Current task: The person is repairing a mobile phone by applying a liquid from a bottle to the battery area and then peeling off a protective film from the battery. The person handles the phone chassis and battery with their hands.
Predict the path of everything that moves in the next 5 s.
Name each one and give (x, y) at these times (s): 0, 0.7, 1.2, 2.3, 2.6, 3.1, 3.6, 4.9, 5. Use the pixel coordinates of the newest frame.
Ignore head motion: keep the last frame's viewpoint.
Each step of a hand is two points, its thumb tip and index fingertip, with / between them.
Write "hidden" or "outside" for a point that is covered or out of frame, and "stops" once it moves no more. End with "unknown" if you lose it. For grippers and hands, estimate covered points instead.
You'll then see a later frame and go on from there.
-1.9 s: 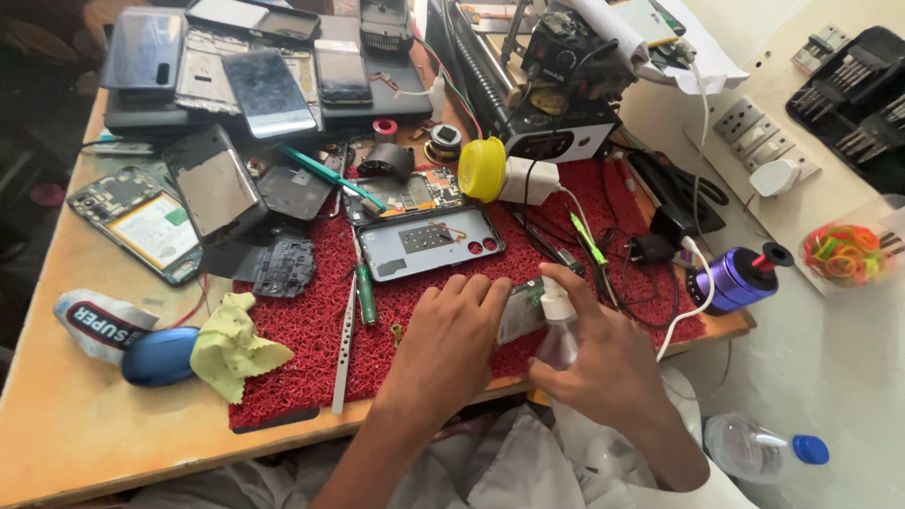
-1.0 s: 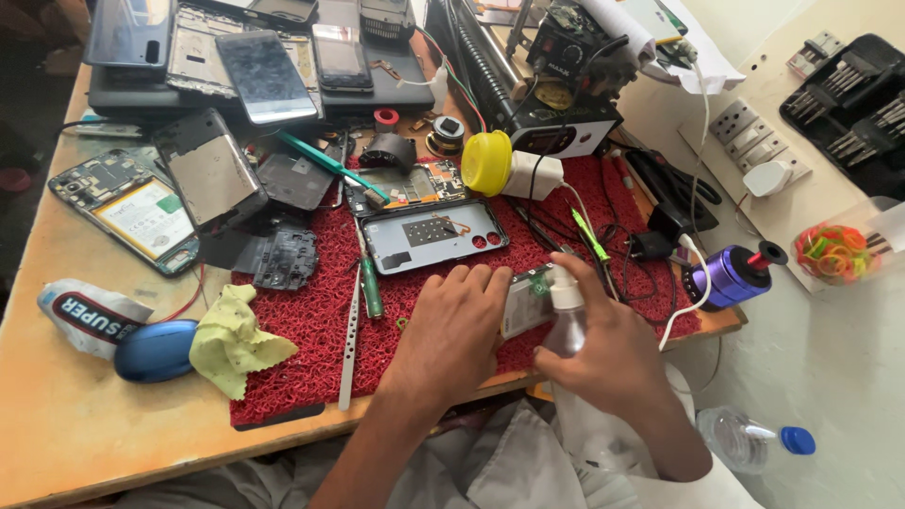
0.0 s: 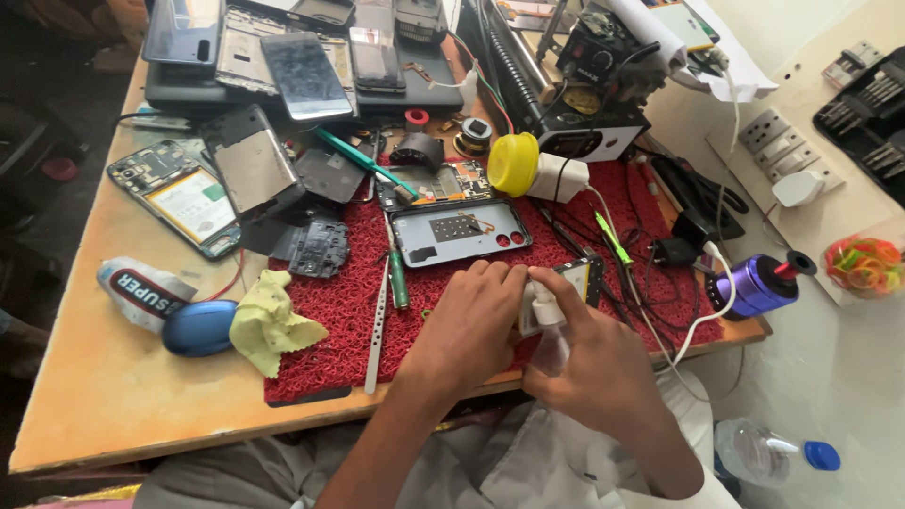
clear plastic spray bottle: (563, 370) (621, 366) (591, 369) (637, 170) stops
white phone battery with yellow edges: (560, 290) (550, 300) (545, 306) (540, 303) (540, 305) (547, 315) stops
left hand: (505, 338)/(517, 290) (511, 343)/(516, 284) (506, 348)/(515, 278) (498, 346)/(503, 283) (506, 344)/(512, 289) (533, 305)/(529, 289) (528, 309)/(533, 288) stops
right hand: (533, 369)/(534, 261) (569, 338)/(603, 245) (564, 350)/(573, 259) (661, 243)/(625, 280) (554, 289)/(530, 325) (546, 284)/(541, 317) (550, 293)/(550, 331) stops

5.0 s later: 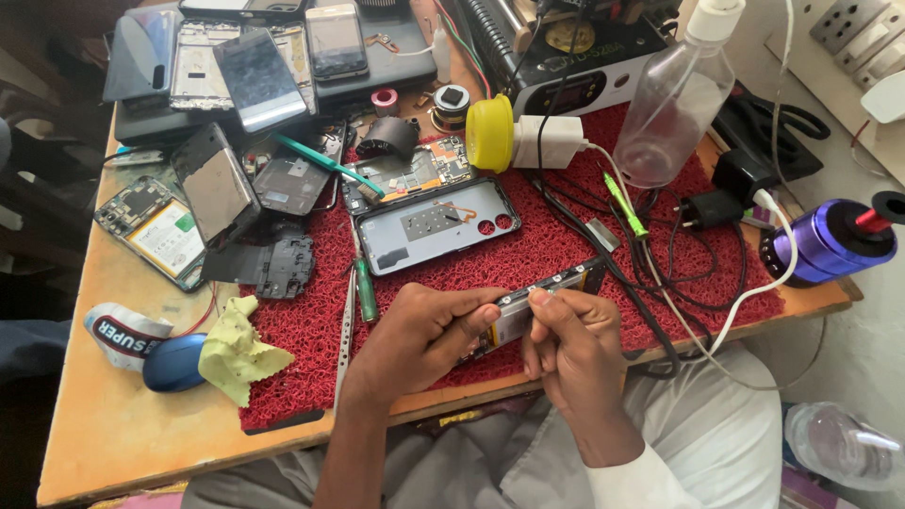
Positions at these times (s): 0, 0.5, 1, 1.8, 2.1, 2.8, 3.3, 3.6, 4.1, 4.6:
left hand: (496, 310)/(514, 290) (494, 309)/(508, 286) (492, 309)/(509, 287) (479, 333)/(456, 298) (495, 350)/(481, 329) (497, 332)/(484, 318) (489, 319)/(494, 291) (484, 317)/(496, 294) (479, 314)/(492, 290) (478, 312)/(492, 290)

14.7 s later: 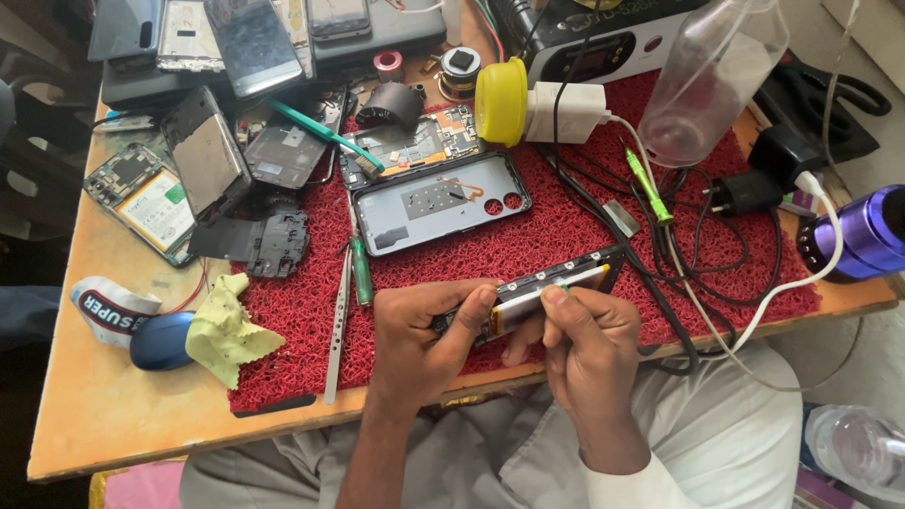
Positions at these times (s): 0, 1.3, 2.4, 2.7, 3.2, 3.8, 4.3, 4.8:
black phone chassis: (529, 291) (529, 291) (526, 284) (524, 284) (517, 293) (509, 297) (508, 302) (509, 390)
white phone battery with yellow edges: (547, 300) (548, 301) (552, 301) (552, 305) (569, 333) (565, 356) (563, 351) (594, 363)
left hand: (488, 290)/(495, 279) (488, 285)/(495, 276) (485, 276)/(492, 271) (481, 275)/(488, 271) (471, 256)/(469, 257) (465, 252)/(466, 257) (470, 285)/(470, 269) (533, 396)/(536, 365)
right hand: (558, 292)/(556, 342) (560, 293)/(556, 342) (560, 296)/(561, 351) (561, 299)/(562, 357) (597, 351)/(588, 393) (602, 391)/(601, 428) (582, 387)/(638, 354) (614, 305)/(586, 281)

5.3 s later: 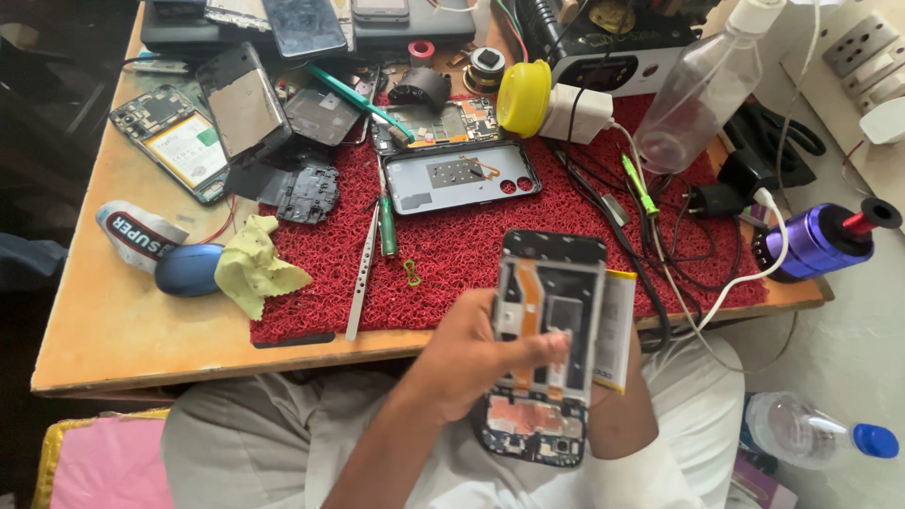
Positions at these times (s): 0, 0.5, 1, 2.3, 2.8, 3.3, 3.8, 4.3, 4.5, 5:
black phone chassis: (544, 346) (481, 297) (487, 278) (499, 260) (523, 269) (566, 277) (566, 277) (555, 284) (557, 280) (541, 284)
white phone battery with yellow edges: (612, 329) (647, 290) (514, 73) outside stops
left hand: (565, 343)/(566, 329) (504, 293)/(497, 276) (511, 268)/(497, 223) (512, 256)/(499, 216) (507, 254)/(508, 221) (523, 213)/(494, 166) (556, 247)/(504, 181) (512, 247)/(509, 248) (516, 243)/(513, 245) (545, 242)/(546, 240)
right hand: (609, 285)/(558, 278) (665, 231)/(619, 243) (533, 39)/(525, 10) (425, 6)/outside (511, 227)/(535, 227) (584, 221)/(612, 173) (613, 221)/(629, 177) (585, 238)/(597, 242) (595, 237)/(601, 214) (584, 252)/(581, 225)

